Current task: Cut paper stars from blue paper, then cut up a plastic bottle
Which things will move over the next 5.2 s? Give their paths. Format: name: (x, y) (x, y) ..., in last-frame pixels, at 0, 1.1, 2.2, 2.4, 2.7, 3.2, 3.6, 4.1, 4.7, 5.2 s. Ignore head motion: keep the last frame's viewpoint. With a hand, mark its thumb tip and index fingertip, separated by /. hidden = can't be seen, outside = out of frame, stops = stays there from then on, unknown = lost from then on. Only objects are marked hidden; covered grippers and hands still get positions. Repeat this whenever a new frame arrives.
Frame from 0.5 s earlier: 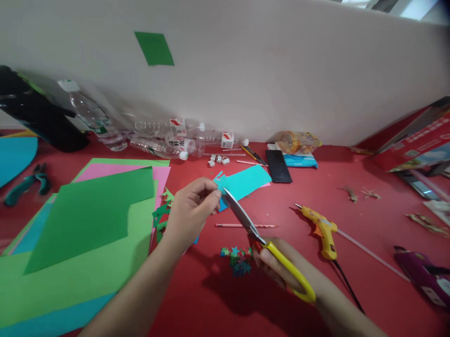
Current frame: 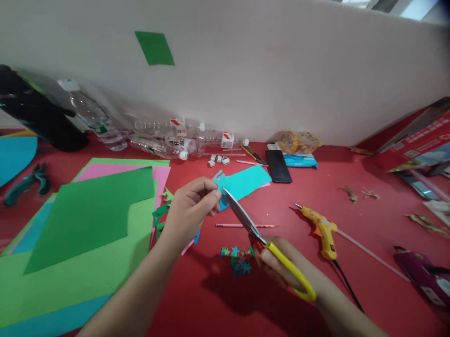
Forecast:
blue paper piece with star cutouts: (220, 183) (221, 184) (226, 196) (230, 195) (230, 195) (229, 198) (228, 198) (225, 191) (225, 186) (222, 184)
left hand: (220, 193)/(219, 200) (221, 194)/(219, 201) (225, 192)/(223, 200) (228, 192)/(225, 201) (228, 192)/(225, 201) (229, 194)/(229, 200) (228, 194)/(227, 199) (223, 191)/(220, 202) (224, 189)/(222, 197) (220, 189)/(221, 196)
right hand: (261, 251)/(266, 266) (260, 252)/(268, 265) (258, 249)/(261, 268) (256, 249)/(262, 270) (252, 249)/(261, 273) (255, 250)/(261, 269) (252, 250)/(262, 270) (257, 252)/(268, 271) (253, 250)/(262, 265) (257, 255)/(260, 269)

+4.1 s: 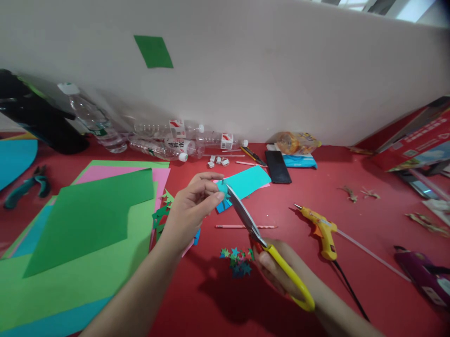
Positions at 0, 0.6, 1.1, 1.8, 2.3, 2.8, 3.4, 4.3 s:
blue paper piece with star cutouts: (224, 193) (223, 187) (221, 186) (221, 186) (220, 186) (219, 187) (214, 191) (221, 196)

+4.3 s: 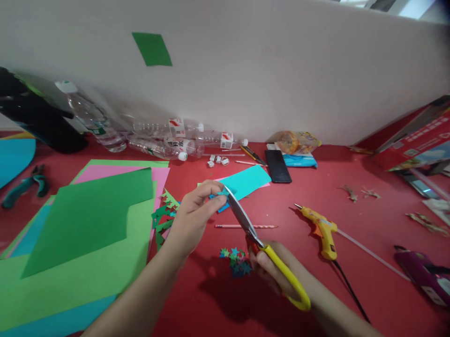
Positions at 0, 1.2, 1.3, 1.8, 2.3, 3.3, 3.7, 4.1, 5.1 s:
yellow and red handled scissors: (259, 244) (259, 243) (259, 241) (279, 218) (277, 232) (283, 215) (283, 211) (279, 209) (276, 209)
blue paper piece with star cutouts: (220, 197) (223, 214) (224, 214) (189, 218) (186, 230) stops
light blue paper strip: (245, 181) (245, 181) (245, 181) (245, 181) (245, 181) (245, 181) (249, 181) (242, 184) (236, 180)
dark blue paper strip: (222, 207) (222, 207) (222, 207) (222, 207) (222, 207) (222, 207) hidden hidden (196, 174)
left hand: (224, 197)/(224, 203) (225, 198)/(223, 203) (226, 197)/(224, 201) (202, 192)/(197, 197) (195, 215)/(190, 223) (222, 222)/(223, 222) (235, 203)/(231, 177) (226, 201)/(225, 181) (225, 192)/(222, 177)
right hand: (256, 254)/(260, 270) (255, 255)/(263, 270) (255, 251)/(264, 267) (266, 213)/(266, 231) (256, 219)/(267, 229) (282, 215)/(279, 204) (277, 214)/(277, 206) (275, 214)/(274, 206) (273, 214)/(274, 211)

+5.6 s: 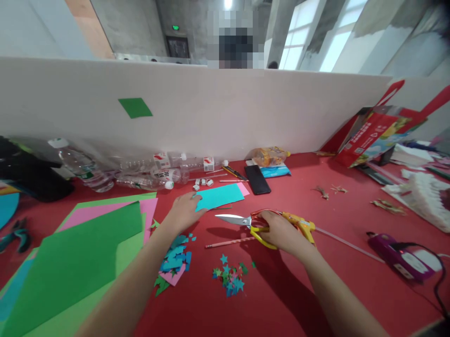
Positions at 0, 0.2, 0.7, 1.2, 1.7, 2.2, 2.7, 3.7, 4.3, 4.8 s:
yellow and red handled scissors: (250, 223) (234, 217) (231, 202) (228, 201) stops
clear plastic bottle with white cap: (204, 164) (204, 164) (204, 164) (204, 164) (204, 167) (222, 169) (179, 174) (194, 178) (195, 177) (201, 179)
yellow and black utility knife: (233, 172) (233, 172) (233, 172) (233, 172) (231, 171) (229, 170) (227, 169) (226, 193) (230, 198) (229, 205)
red and white bottle label: (209, 164) (209, 164) (209, 164) (209, 164) (209, 166) (221, 168) (180, 178) (193, 179) (195, 180) (200, 183)
left hand: (204, 208)/(202, 199) (193, 204)/(189, 196) (205, 227)/(206, 214) (199, 226)/(201, 212) (199, 232)/(206, 223) (207, 204)/(211, 201) (192, 191)/(189, 187) (190, 201)/(192, 183) (201, 201)/(201, 195) (205, 204)/(202, 200)
right hand: (262, 229)/(255, 221) (249, 220)/(240, 212) (248, 209)/(237, 200) (212, 196)/(214, 194) (220, 167)/(221, 161) (230, 181)/(231, 175) (228, 177)/(229, 171) (233, 186)/(232, 175) (223, 195)/(220, 191) (224, 196)/(220, 198)

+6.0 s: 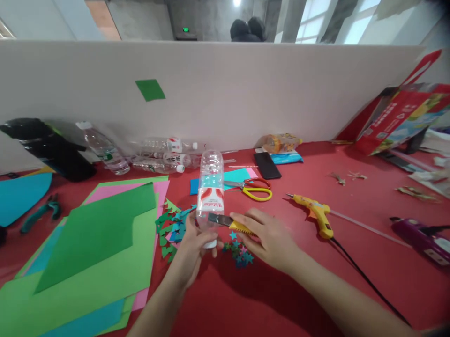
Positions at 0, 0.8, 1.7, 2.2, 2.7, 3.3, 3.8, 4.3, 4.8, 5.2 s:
clear plastic bottle with white cap: (211, 194) (211, 197) (195, 192) (230, 202) (235, 203) (237, 208) (242, 212) (235, 202) (214, 196) (215, 193)
yellow and black utility knife: (232, 224) (233, 224) (255, 203) (247, 212) (252, 205) (266, 192) (266, 196) (271, 199) (247, 220) (256, 207)
red and white bottle label: (210, 201) (211, 204) (194, 196) (228, 209) (233, 212) (233, 214) (241, 216) (234, 210) (214, 204) (216, 205)
left hand: (221, 231)/(206, 214) (222, 237)/(213, 224) (203, 232)/(192, 215) (237, 251)/(229, 224) (237, 252)/(227, 222) (232, 250)/(231, 224) (238, 257)/(234, 227) (242, 244)/(230, 223) (225, 243)/(222, 217) (229, 243)/(224, 220)
right hand: (242, 232)/(230, 215) (239, 232)/(233, 216) (253, 207)/(249, 198) (239, 217)/(254, 222) (241, 220)/(245, 213) (257, 201)/(257, 201) (251, 204)/(259, 210) (253, 203)/(258, 208) (244, 231)/(244, 231) (243, 219)/(250, 219)

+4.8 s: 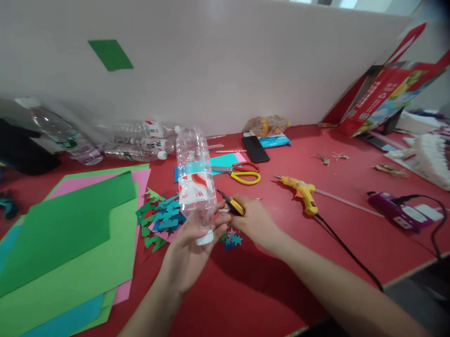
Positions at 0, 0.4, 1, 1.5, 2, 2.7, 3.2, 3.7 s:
clear plastic bottle with white cap: (195, 181) (198, 178) (220, 184) (191, 180) (200, 180) (241, 217) (219, 191) (218, 180)
yellow and black utility knife: (233, 204) (241, 189) (254, 188) (244, 181) (251, 177) (282, 154) (307, 166) (237, 198)
red and white bottle label: (196, 189) (199, 190) (223, 199) (209, 194) (218, 191) (234, 207) (254, 184) (211, 199)
left hand: (209, 228)/(206, 202) (214, 228)/(208, 205) (230, 241)/(229, 227) (188, 252)/(198, 237) (186, 255)/(197, 251) (188, 254)/(204, 216) (190, 223)/(189, 212) (211, 227)/(206, 214)
right hand: (229, 215)/(230, 214) (228, 202)/(235, 202) (234, 188)/(243, 195) (238, 192)/(245, 194) (246, 186)/(249, 188) (262, 168)/(270, 169) (280, 169)/(285, 174) (223, 213)/(237, 214)

